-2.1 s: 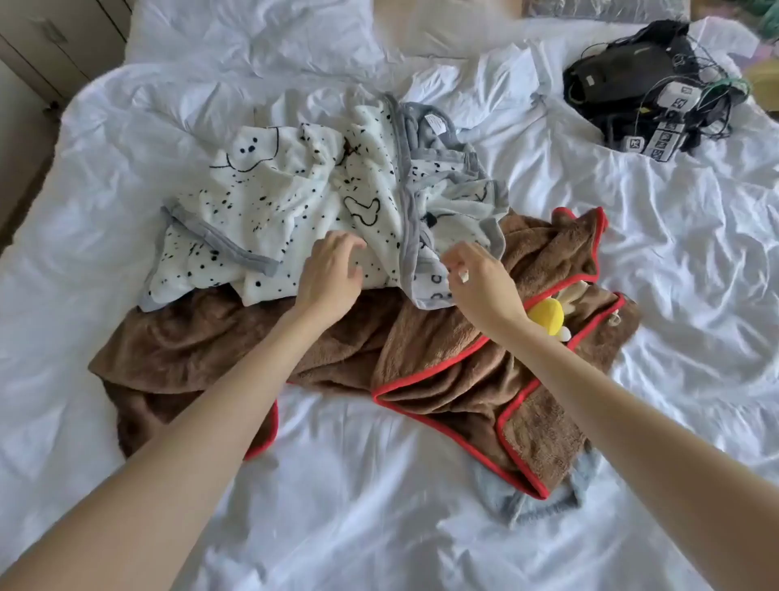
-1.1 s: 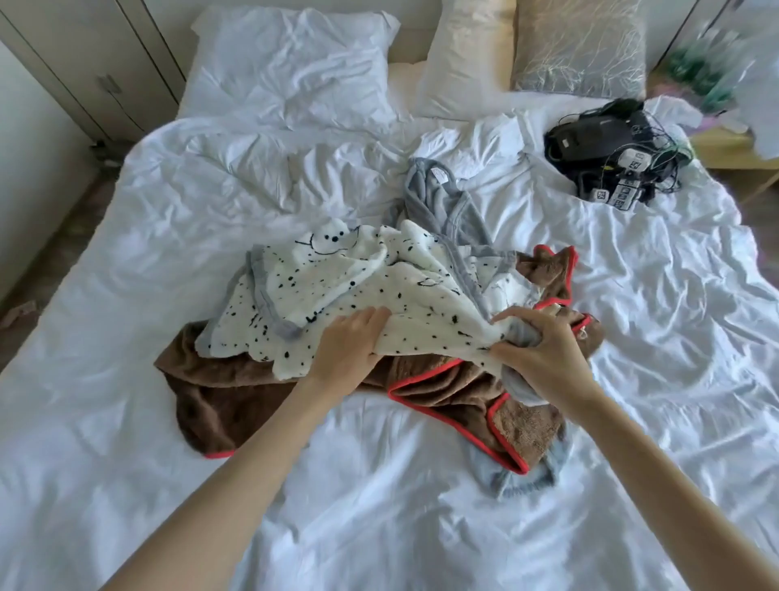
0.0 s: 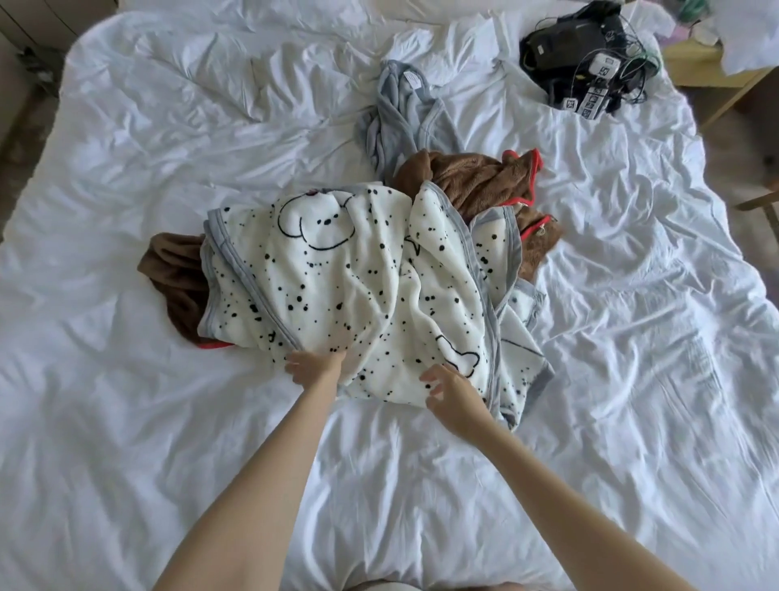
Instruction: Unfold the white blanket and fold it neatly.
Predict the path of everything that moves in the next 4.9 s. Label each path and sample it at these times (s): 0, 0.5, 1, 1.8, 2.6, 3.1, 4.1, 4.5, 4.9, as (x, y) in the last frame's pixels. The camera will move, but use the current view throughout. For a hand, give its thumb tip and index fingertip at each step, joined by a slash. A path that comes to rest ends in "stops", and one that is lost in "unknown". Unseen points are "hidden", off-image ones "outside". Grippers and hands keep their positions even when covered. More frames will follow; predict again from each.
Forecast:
white spotted blanket with grey trim: (371, 296) (361, 288) (359, 320) (276, 290) (323, 302) (300, 255) (300, 258) (329, 274) (313, 269)
left hand: (343, 351)/(300, 359) (343, 310)/(343, 314) (307, 239)/(299, 181) unknown
right hand: (434, 396)/(422, 377) (353, 369)/(351, 301) (335, 171)/(361, 201) (375, 284)/(404, 267) unknown

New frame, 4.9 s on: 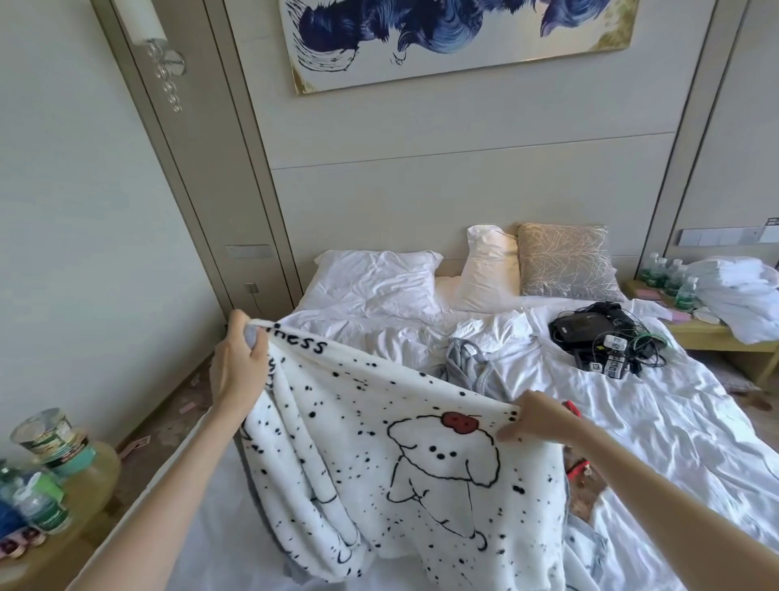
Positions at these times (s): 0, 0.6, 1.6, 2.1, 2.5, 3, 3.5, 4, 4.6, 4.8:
white spotted blanket with grey trim: (408, 469) (443, 475) (434, 463) (464, 507) (512, 529) outside hidden hidden outside outside
left hand: (254, 330)/(248, 339) (413, 367)/(416, 356) (323, 353)/(300, 368) (456, 427)/(455, 398) (518, 455)/(505, 450) outside/(518, 576) unknown
right hand: (493, 438)/(513, 424) (429, 372)/(429, 362) (530, 393)/(538, 380) (525, 395)/(516, 388) (576, 425)/(601, 442) outside unknown

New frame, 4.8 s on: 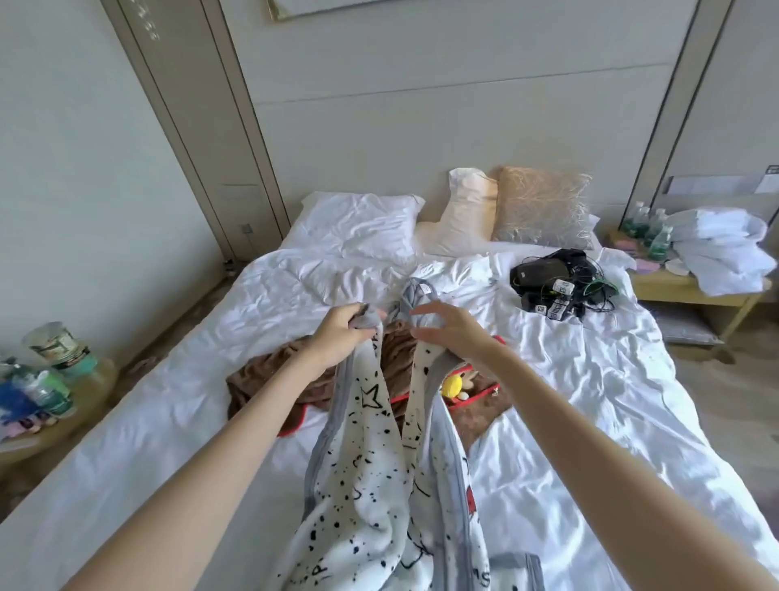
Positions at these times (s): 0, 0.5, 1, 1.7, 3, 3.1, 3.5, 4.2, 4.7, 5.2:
white spotted blanket with grey trim: (389, 487) (375, 472) (365, 465) (365, 450) (302, 206) (308, 221) (350, 395) (364, 418) (352, 417) (377, 412)
left hand: (373, 327)/(384, 314) (350, 328)/(331, 330) (335, 318)/(324, 339) (335, 300)/(344, 303) outside outside (232, 272)/(223, 263) (249, 330)/(257, 323) (185, 352)/(185, 355) (296, 340)/(281, 336)
right hand: (413, 332)/(411, 313) (379, 327)/(385, 333) (366, 324)/(353, 310) (357, 339)/(335, 315) (331, 17)/outside (325, 63)/(339, 42) (352, 357)/(373, 342) (332, 407)/(337, 398) (416, 386)/(420, 389) (383, 340)/(381, 338)

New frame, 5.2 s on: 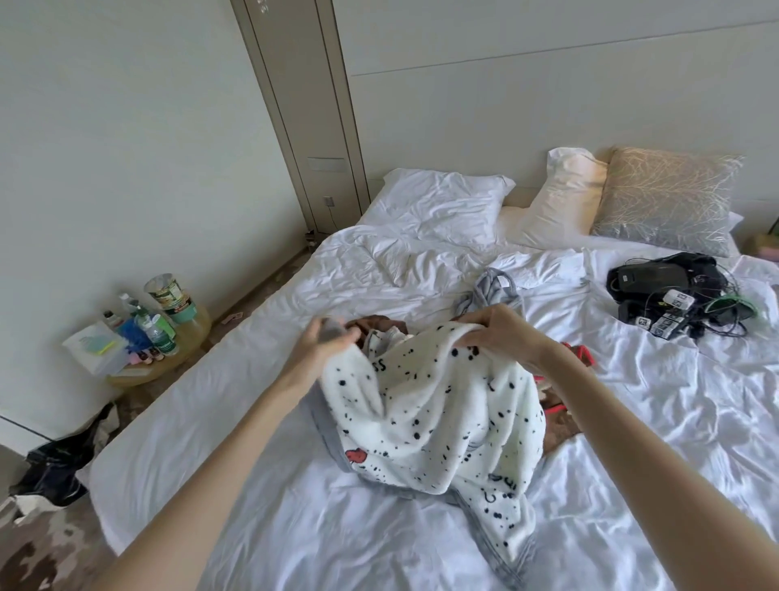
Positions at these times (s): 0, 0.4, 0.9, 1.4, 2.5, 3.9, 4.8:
white spotted blanket with grey trim: (438, 420) (438, 427) (425, 416) (421, 411) (418, 407) hidden (559, 569)
left hand: (362, 331)/(348, 322) (403, 345)/(381, 348) (351, 317)/(339, 323) (316, 324)/(310, 335) (317, 349)/(311, 349) unknown
right hand: (455, 342)/(452, 339) (435, 356)/(440, 347) (482, 399)/(488, 390) (522, 379)/(539, 386) (567, 356)/(568, 348) unknown

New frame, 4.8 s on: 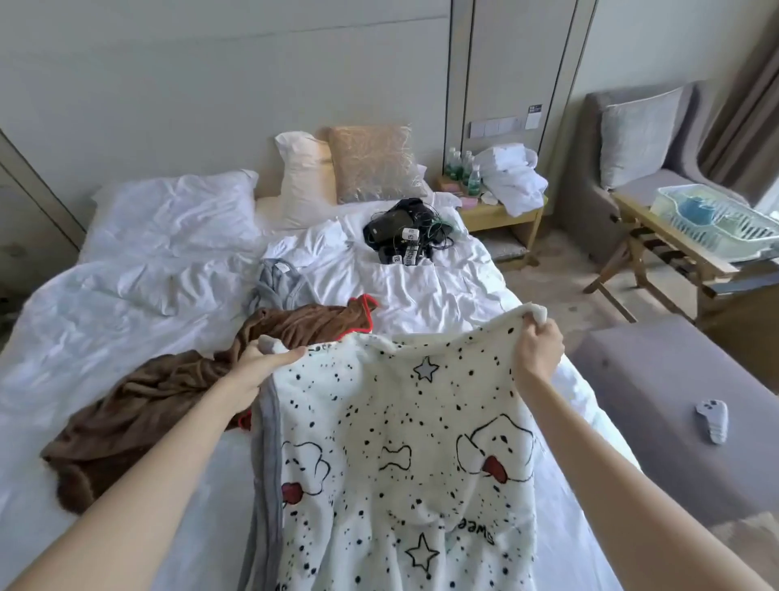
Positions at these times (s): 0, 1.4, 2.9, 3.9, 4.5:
white spotted blanket with grey trim: (396, 463) outside outside hidden hidden
left hand: (306, 357)/(287, 358) outside/(371, 541) outside unknown
right hand: (535, 321)/(526, 328) (405, 531)/(373, 581) outside unknown

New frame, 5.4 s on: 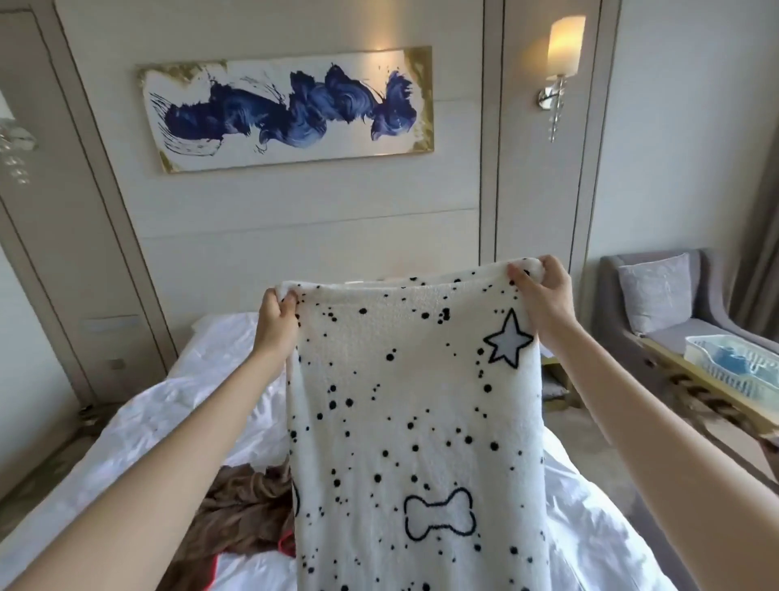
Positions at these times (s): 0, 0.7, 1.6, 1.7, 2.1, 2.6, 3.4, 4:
white spotted blanket with grey trim: (416, 439) (430, 468) (435, 551) (434, 572) outside outside outside outside
left hand: (286, 291)/(293, 295) (375, 394)/(368, 399) (385, 550)/(373, 548) outside outside outside outside outside
right hand: (511, 265)/(523, 272) (475, 388)/(484, 388) (479, 558)/(494, 560) outside outside outside outside outside

